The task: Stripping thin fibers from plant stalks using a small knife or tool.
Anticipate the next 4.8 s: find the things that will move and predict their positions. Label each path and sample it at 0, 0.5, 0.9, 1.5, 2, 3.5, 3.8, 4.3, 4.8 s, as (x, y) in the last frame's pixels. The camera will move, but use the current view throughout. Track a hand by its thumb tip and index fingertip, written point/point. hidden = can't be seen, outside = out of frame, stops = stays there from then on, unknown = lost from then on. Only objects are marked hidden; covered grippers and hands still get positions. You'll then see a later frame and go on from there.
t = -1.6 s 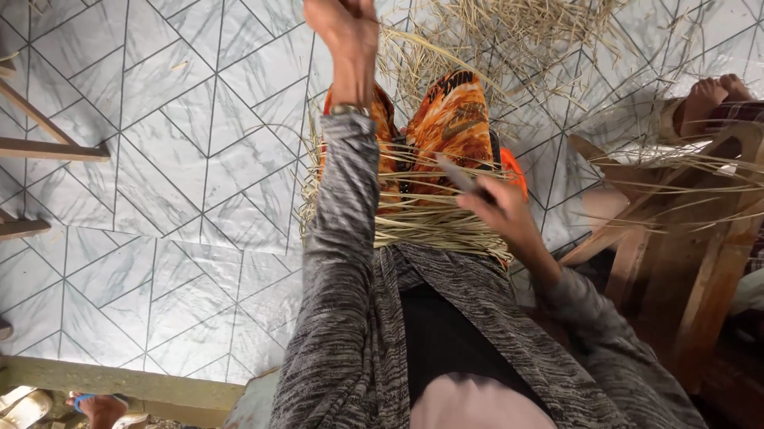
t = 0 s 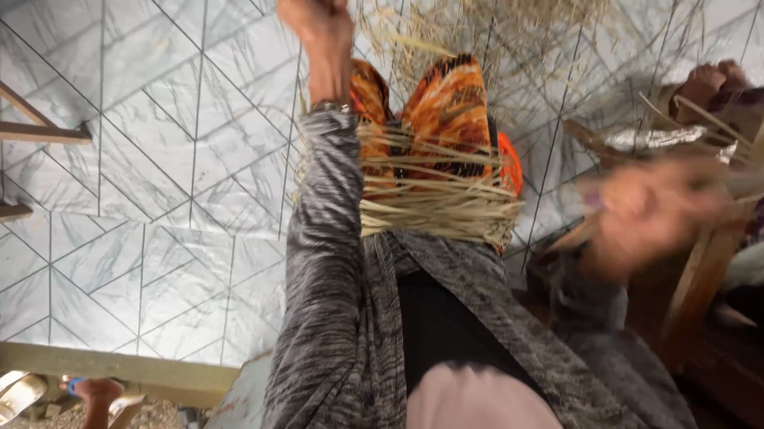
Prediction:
small knife with purple handle: (639, 194) (503, 111) (514, 101) (520, 121) (518, 141) (516, 102) (512, 98) (524, 88) (533, 79)
thin pale plant stalk: hidden (464, 77) (491, 69) (486, 86) (483, 101) (513, 85) (510, 95) (520, 124) (522, 145)
right hand: (702, 198)/(685, 182) (471, 106)/(471, 111) (490, 94)/(492, 105) (490, 120)/(496, 130) (490, 140)/(494, 144) (510, 93)/(505, 98) (506, 83)/(505, 85) (527, 62)/(523, 68) (540, 52)/(531, 55)

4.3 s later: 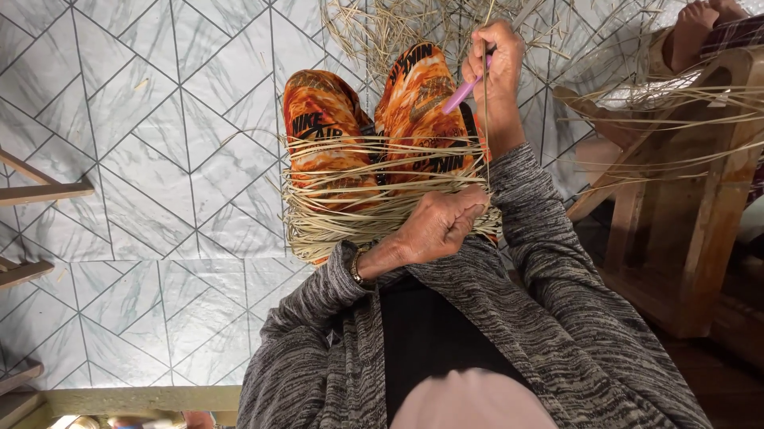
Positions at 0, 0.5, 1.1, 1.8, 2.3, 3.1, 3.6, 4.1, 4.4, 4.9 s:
small knife with purple handle: (489, 60) (500, 47) (533, 35) (565, 33) (422, 123) (417, 108) (430, 104) (470, 110) (498, 120) (633, 112)
thin pale plant stalk: (486, 101) (492, 123) (497, 147) (422, 106) (431, 109) (404, 98) (387, 89) (376, 95) (359, 106) (339, 91)
left hand: (468, 219)/(467, 222) (462, 245)/(462, 245) (437, 280)/(457, 278) (388, 154)/(397, 168) (409, 131)/(399, 152) (356, 95)/(358, 112) (271, 78)/(257, 83) (166, 96)/(157, 98) (106, 110)/(93, 112) (38, 95)/(52, 106)
right hand: (488, 31)/(485, 38) (502, 17)/(493, 22) outside/(546, 9) (544, 45)/(542, 40) (412, 117)/(418, 134) (431, 89)/(421, 123) (444, 87)/(433, 120) (482, 94)/(469, 125) (519, 100)/(502, 132) (666, 95)/(636, 133)

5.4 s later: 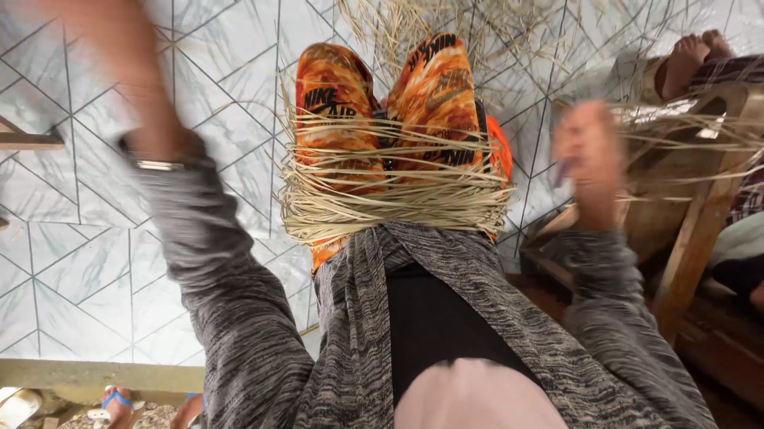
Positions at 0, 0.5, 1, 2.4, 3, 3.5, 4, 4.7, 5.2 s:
small knife with purple handle: (579, 143) (467, 120) (462, 130) (537, 103) (558, 104) (646, 114) (489, 112) (437, 125) (475, 108)
thin pale plant stalk: (413, 90) (463, 115) (467, 91) (393, 113) (355, 133) (402, 128) (66, 21) (413, 67) (423, 115)
left hand: (382, 10)/(380, 28) (452, 121)/(460, 124) (433, 137)/(447, 141) (198, 150)/(206, 154) unknown
right hand: (577, 111)/(570, 123) (471, 109)/(470, 140) (469, 121)/(473, 153) (543, 90)/(537, 120) (568, 91)/(561, 121) (703, 80)/(668, 115) (479, 103)/(493, 125) (441, 115)/(447, 148) (493, 83)/(483, 122)

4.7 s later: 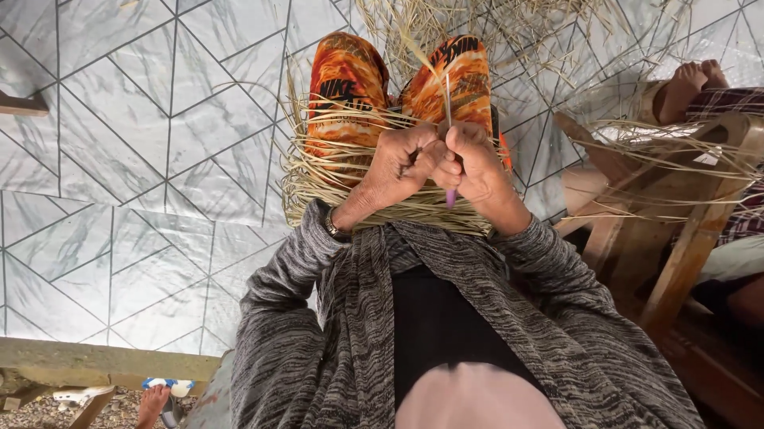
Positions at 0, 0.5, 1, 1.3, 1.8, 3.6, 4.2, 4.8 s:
small knife with purple handle: (450, 133) (491, 118) (504, 119) (524, 119) (489, 89) (584, 156) (458, 120) (598, 108)
thin pale plant stalk: (432, 74) (440, 123) (370, 130) (363, 128) (423, 85) (408, 75) (472, 106) (519, 119)
left hand: (445, 148)/(432, 166) (343, 148)/(331, 158) (150, 164)/(151, 188) (82, 160)/(95, 186) (410, 108)/(425, 94) outside/(399, 12) (443, 128)/(458, 130) (369, 155)/(387, 155)
right hand: (456, 124)/(458, 156) (512, 95)/(498, 134) (519, 101)/(505, 132) (540, 100)/(526, 133) (496, 82)/(484, 110) (599, 121)/(598, 128) (458, 114)/(465, 152) (618, 95)/(590, 129)

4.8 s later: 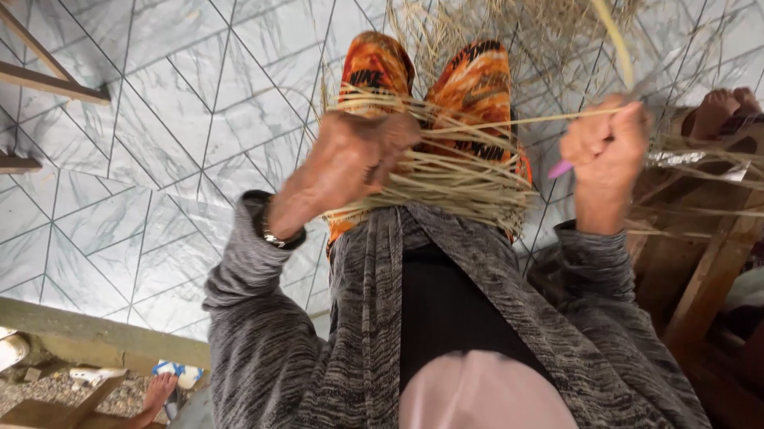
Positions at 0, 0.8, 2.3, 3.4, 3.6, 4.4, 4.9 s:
small knife with purple handle: (615, 117) (655, 180) (495, 161) (497, 176) (499, 172) (485, 95) (572, 74)
thin pale plant stalk: (537, 119) (494, 170) hidden hidden hidden hidden hidden
thin pale plant stalk: hidden hidden hidden (431, 111) (432, 114) (455, 97) (473, 76)
left hand: (395, 142)/(412, 144) (268, 177)/(270, 180) (377, 169)/(379, 162) (404, 95)/(403, 102) (412, 98)/(416, 100) (435, 111)/(436, 110) (386, 99)/(387, 97)
right hand: (635, 104)/(607, 137) (671, 161)/(661, 188) (469, 164)/(476, 148) (472, 177)/(478, 166) (475, 171)/(485, 167) (479, 89)/(474, 100) (582, 55)/(567, 80)

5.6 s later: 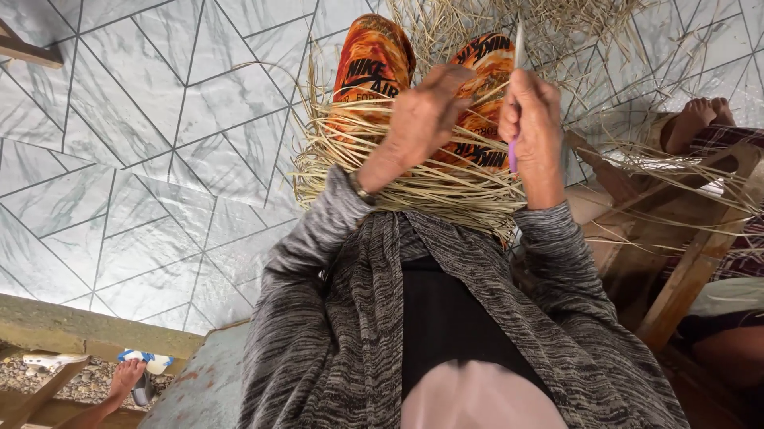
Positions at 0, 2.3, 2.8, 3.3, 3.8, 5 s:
small knife with purple handle: (517, 95) (438, 98) (472, 38) (550, 36) (493, 61) (513, 89)
thin pale plant stalk: (489, 93) outside (448, 13) (471, 22) (499, 45) (474, 51)
left hand: (455, 95)/(469, 72) outside (430, 16)/(431, 22) (372, 16)/(379, 22) (447, 40)/(449, 48) (430, 35)/(434, 48)
right hand: (521, 78)/(514, 96) (432, 88)/(442, 115) (471, 24)/(449, 40) (550, 23)/(537, 52) (478, 59)/(478, 50) (531, 55)/(504, 80)

